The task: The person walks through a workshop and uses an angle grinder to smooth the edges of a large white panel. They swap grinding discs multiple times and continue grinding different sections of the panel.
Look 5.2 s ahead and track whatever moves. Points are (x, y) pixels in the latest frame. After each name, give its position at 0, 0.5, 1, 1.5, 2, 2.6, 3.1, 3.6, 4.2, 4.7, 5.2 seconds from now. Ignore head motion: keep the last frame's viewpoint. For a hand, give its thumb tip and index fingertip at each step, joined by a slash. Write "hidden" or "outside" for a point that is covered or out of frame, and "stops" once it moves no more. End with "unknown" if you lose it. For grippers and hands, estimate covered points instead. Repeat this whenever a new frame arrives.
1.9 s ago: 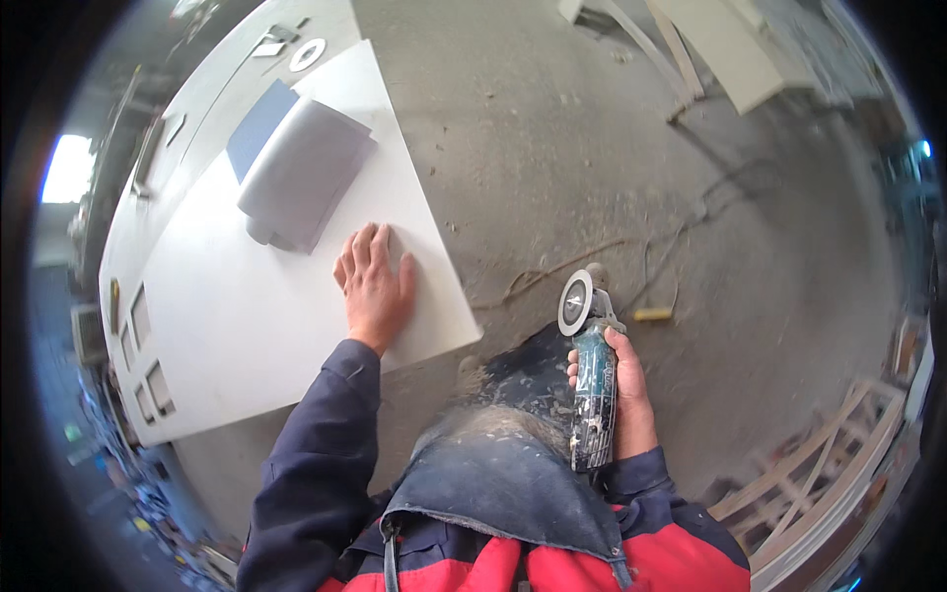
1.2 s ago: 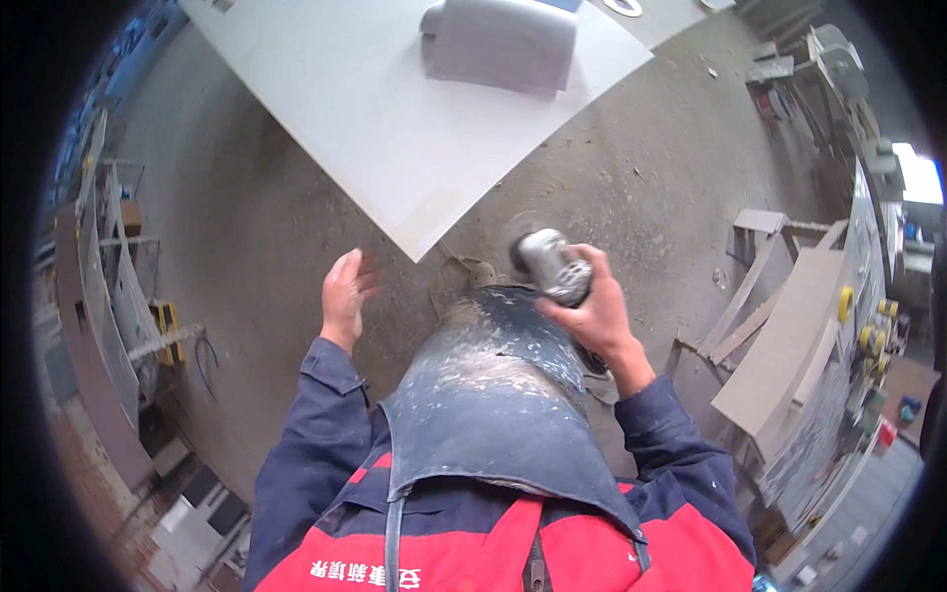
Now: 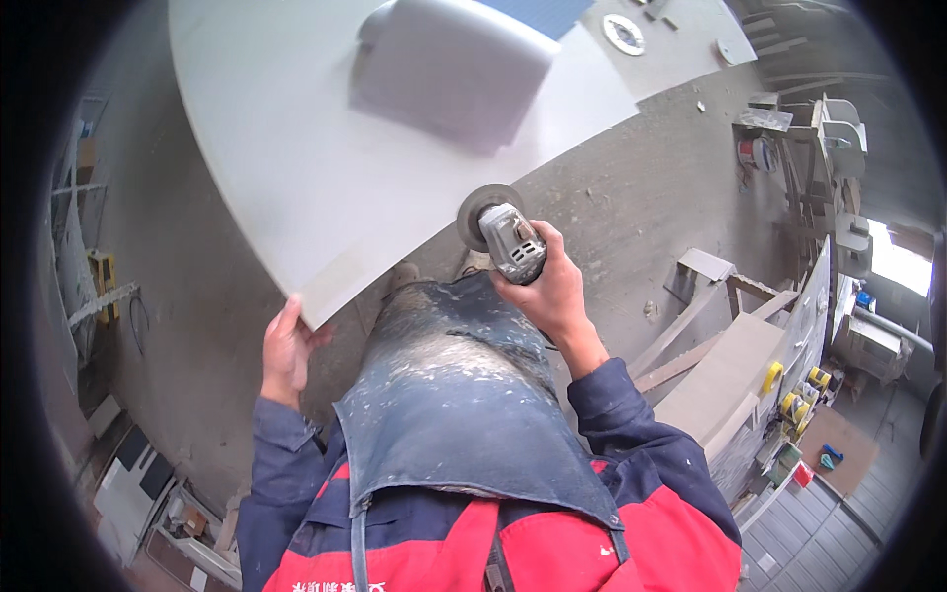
teal corded angle grinder: (518, 255) (641, 176) (625, 182) (579, 214) (408, 330) (459, 363) (588, 255) (616, 192) (517, 268) (405, 358) (337, 396)
left hand: (292, 294)/(316, 293) (270, 309)/(289, 307) (262, 313)/(282, 314) (274, 307)/(295, 305) (257, 332)/(278, 328) (223, 278)/(230, 267) (307, 138)/(305, 108) (306, 153)/(305, 120) (337, 142)/(333, 105) (364, 136)/(359, 99) (371, 131)/(367, 95)
right hand: (497, 275)/(534, 222) (628, 170)/(657, 158) (610, 179)/(638, 164) (556, 216)/(595, 187) (388, 351)/(424, 298) (430, 376)/(489, 330) (640, 219)/(605, 204) (661, 155)/(625, 147) (577, 216)/(538, 211) (466, 311)/(435, 300) (383, 362)/(394, 333)

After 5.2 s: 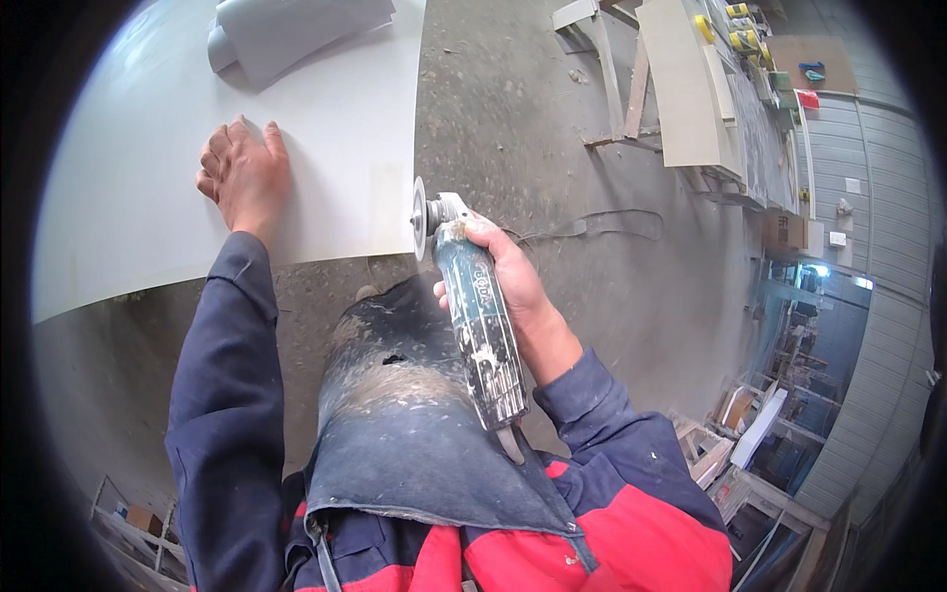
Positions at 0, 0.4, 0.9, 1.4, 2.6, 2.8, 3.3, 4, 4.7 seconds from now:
teal corded angle grinder: (472, 308) (465, 344) (438, 316) (531, 291) outside outside outside outside outside
left hand: (268, 129)/(237, 122) (270, 124)/(236, 115) (264, 128)/(227, 121) (248, 135)/(224, 125) (345, 332)/(356, 324) (368, 357)/(364, 338) (381, 307)/(365, 300) (387, 264)/(377, 276) (357, 288)/(350, 294)
right hand: (471, 225)/(451, 213) (461, 271)/(447, 253) (440, 254)/(423, 272) (550, 269)/(531, 263) outside outside outside outside outside

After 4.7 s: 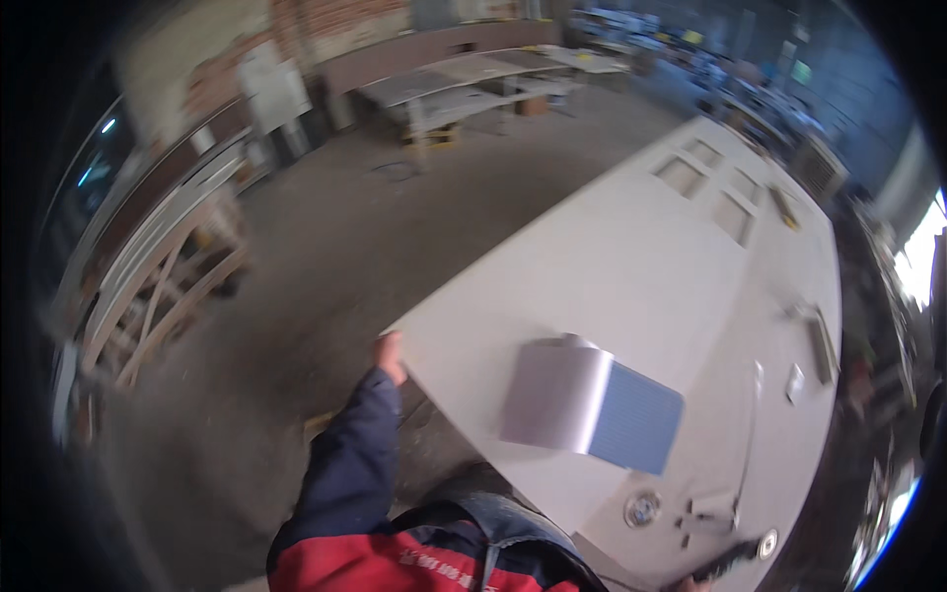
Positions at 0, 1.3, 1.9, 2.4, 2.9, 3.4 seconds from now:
left hand: (396, 334)/(399, 331) (397, 564)/(396, 558) (326, 506)/(326, 508) (326, 457)/(327, 455) (297, 406)/(301, 406) (207, 359)/(207, 362)
right hand: (686, 560)/(704, 556) (518, 404)/(519, 383) (305, 346)/(302, 331) (263, 259)/(259, 253) (235, 254)/(231, 258) (178, 233)/(176, 237)

